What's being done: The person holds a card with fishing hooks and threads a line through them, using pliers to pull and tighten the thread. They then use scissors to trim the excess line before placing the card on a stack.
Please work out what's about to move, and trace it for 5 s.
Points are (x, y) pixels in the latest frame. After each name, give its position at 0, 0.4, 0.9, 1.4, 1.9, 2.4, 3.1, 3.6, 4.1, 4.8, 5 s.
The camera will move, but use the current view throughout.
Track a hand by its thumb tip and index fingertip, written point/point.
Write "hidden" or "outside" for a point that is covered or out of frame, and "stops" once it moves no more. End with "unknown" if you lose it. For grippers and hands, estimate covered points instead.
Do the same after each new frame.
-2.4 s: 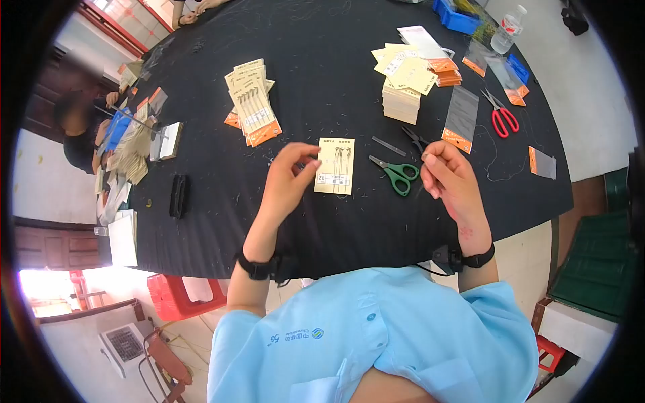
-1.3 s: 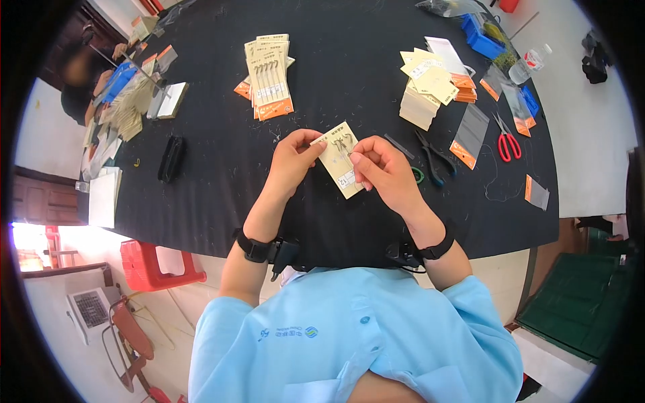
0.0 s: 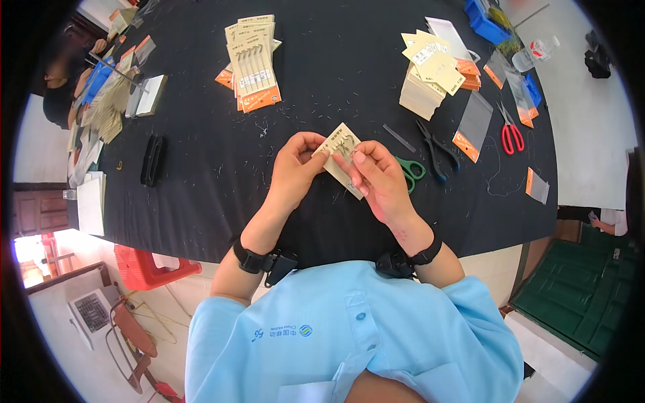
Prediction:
cream card with fishing hooks: (343, 161) (342, 162) (348, 149) (350, 158) (343, 160) (347, 160) (348, 162) (348, 168) (341, 165) (338, 153) (338, 152)
fishing hook with line: (353, 153) (352, 155) (350, 154) (347, 152) (345, 151) (341, 154) (340, 157) (343, 159) (339, 161) (341, 156) (341, 155)
left hand: (326, 150)/(325, 141) (325, 150)/(324, 143) (326, 150)/(326, 131) (335, 155)/(333, 135) (333, 159)/(332, 138) (337, 163)/(336, 143) (335, 163)/(338, 142) (335, 164)/(337, 149) (326, 153)/(326, 141) (318, 149)/(315, 129) (315, 147)/(311, 122)
right hand: (360, 153)/(353, 154) (358, 155)/(351, 156) (357, 158)/(351, 154) (361, 155)/(355, 155) (349, 158)/(350, 161) (346, 157)/(345, 161) (345, 161)/(346, 165) (349, 165)/(349, 167) (352, 182)/(352, 180) (362, 190)/(369, 189) (363, 191)/(367, 190)

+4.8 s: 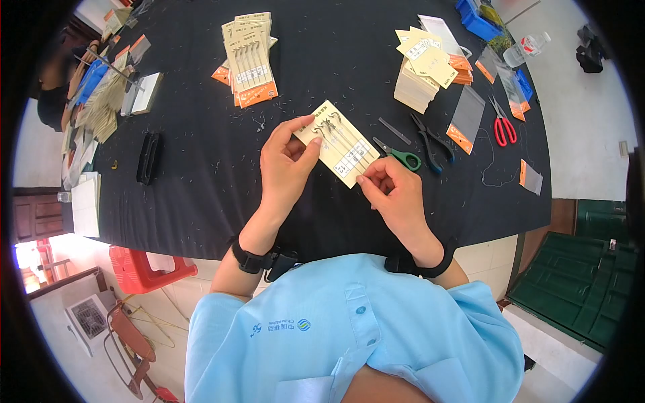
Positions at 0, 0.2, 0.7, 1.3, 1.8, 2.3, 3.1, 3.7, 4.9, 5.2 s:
left hand: (317, 140)/(314, 120) (314, 138)/(310, 113) (314, 138)/(312, 117) (310, 134)/(321, 122) (311, 136)/(315, 118) (314, 134)/(313, 120) (329, 163)/(314, 111) unknown
right hand: (361, 180)/(367, 178) (362, 180)/(366, 179) (360, 185)/(363, 182) (352, 194)/(356, 190) (353, 193)/(354, 187) (350, 196)/(350, 190) (354, 189)/(350, 187) (358, 186)/(356, 186) stops

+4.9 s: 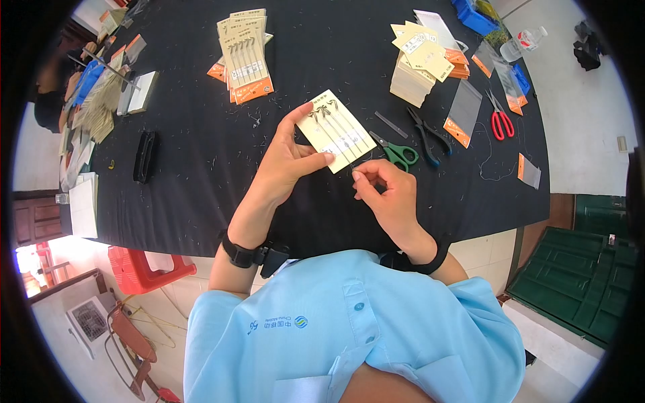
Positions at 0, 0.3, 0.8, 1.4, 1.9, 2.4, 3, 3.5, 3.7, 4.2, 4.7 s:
cream card with fishing hooks: (335, 132) (336, 131) (347, 138) (353, 161) (356, 167) (351, 163) (346, 159) (342, 157) (334, 144) (331, 140) (329, 136)
fishing hook with line: (337, 136) (338, 136) (348, 141) (356, 164) (359, 169) hidden hidden hidden hidden hidden hidden
left hand: (332, 156)/(312, 107) (332, 156)/(313, 108) (337, 161)/(325, 113) (340, 193)/(344, 123) (339, 198)/(352, 131) (335, 195)/(347, 125) (334, 188)/(338, 113) (341, 193)/(342, 113) (336, 183)/(326, 103) (336, 174)/(319, 100) (335, 167)/(314, 98)
right hand: (356, 178)/(356, 174) (353, 180)/(354, 176) (351, 177)/(349, 168) (354, 174)/(347, 159) (354, 170)/(344, 158) (372, 140)/(366, 137) (371, 129)/(368, 123) (365, 125)/(362, 121) (372, 133)/(359, 112) (348, 177)/(346, 115) (349, 176)/(339, 135)

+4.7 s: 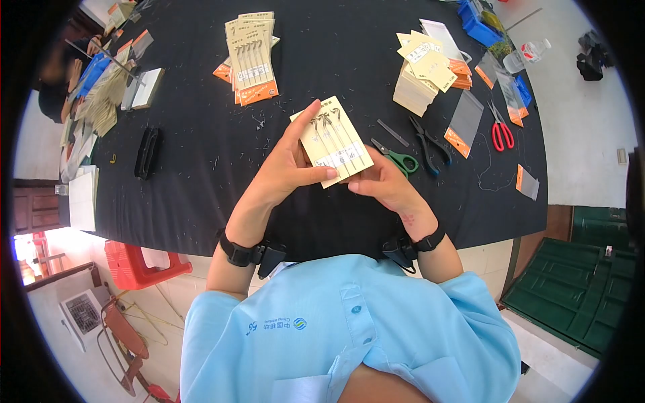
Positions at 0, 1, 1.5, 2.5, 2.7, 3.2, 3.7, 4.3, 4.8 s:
cream card with fishing hooks: (332, 142) (338, 152) (345, 166) (333, 149) (334, 151) (336, 151) (343, 159) (348, 169) (331, 146)
left hand: (337, 173)/(319, 104) (336, 188)/(334, 115) (341, 200)/(346, 125) (333, 183)/(328, 112) (335, 184)/(331, 114) unknown
right hand: (350, 182)/(342, 141) (347, 185)/(337, 159) (348, 174)/(341, 149) (357, 189)/(342, 162) (353, 185)/(341, 160) (352, 183)/(341, 161) (353, 173)/(341, 157) (355, 164)/(344, 152) (372, 162)/(349, 154)

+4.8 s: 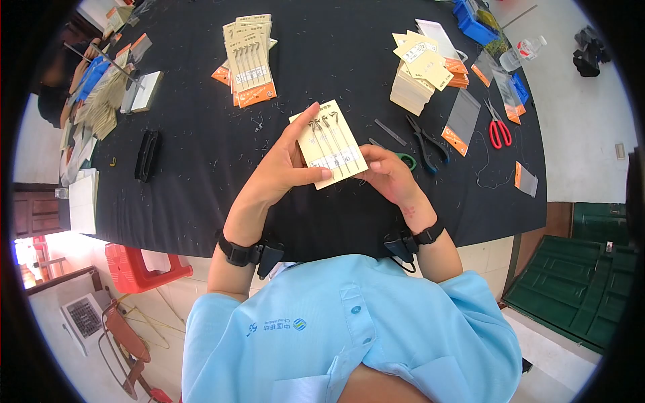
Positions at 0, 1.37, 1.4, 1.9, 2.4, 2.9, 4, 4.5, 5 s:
cream card with fishing hooks: (329, 145) (346, 168) stops
left hand: (330, 176)/(322, 110) (344, 202)/(349, 131) stops
right hand: (370, 161)/(347, 153) (357, 140)/(360, 123) (355, 142)/(359, 123) (356, 142)/(356, 123) (345, 146)/(352, 121) (350, 144)/(353, 122) (351, 141)/(353, 122) (344, 155)/(350, 123) (342, 152)/(350, 122)

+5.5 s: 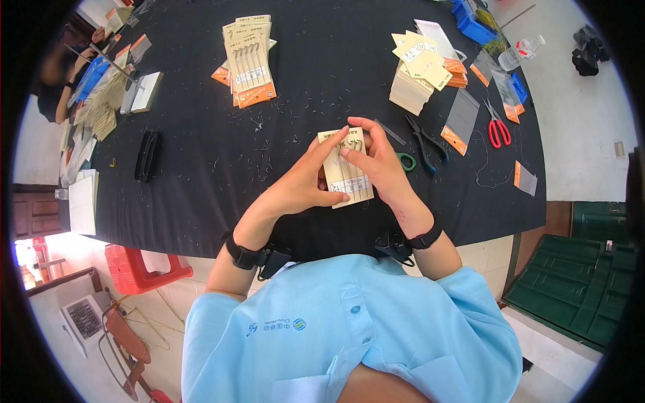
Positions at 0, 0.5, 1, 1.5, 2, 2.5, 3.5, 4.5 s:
cream card with fishing hooks: (346, 167) (346, 167) (346, 167) (346, 167) (346, 167) (346, 167) (340, 158) (338, 151)
right hand: (343, 152)/(350, 122) (343, 151)/(350, 122) (345, 154)/(351, 121) (348, 150)/(352, 123) (349, 150)/(351, 123) (343, 148)/(348, 121) (364, 153)/(364, 132) (345, 191)/(348, 144)

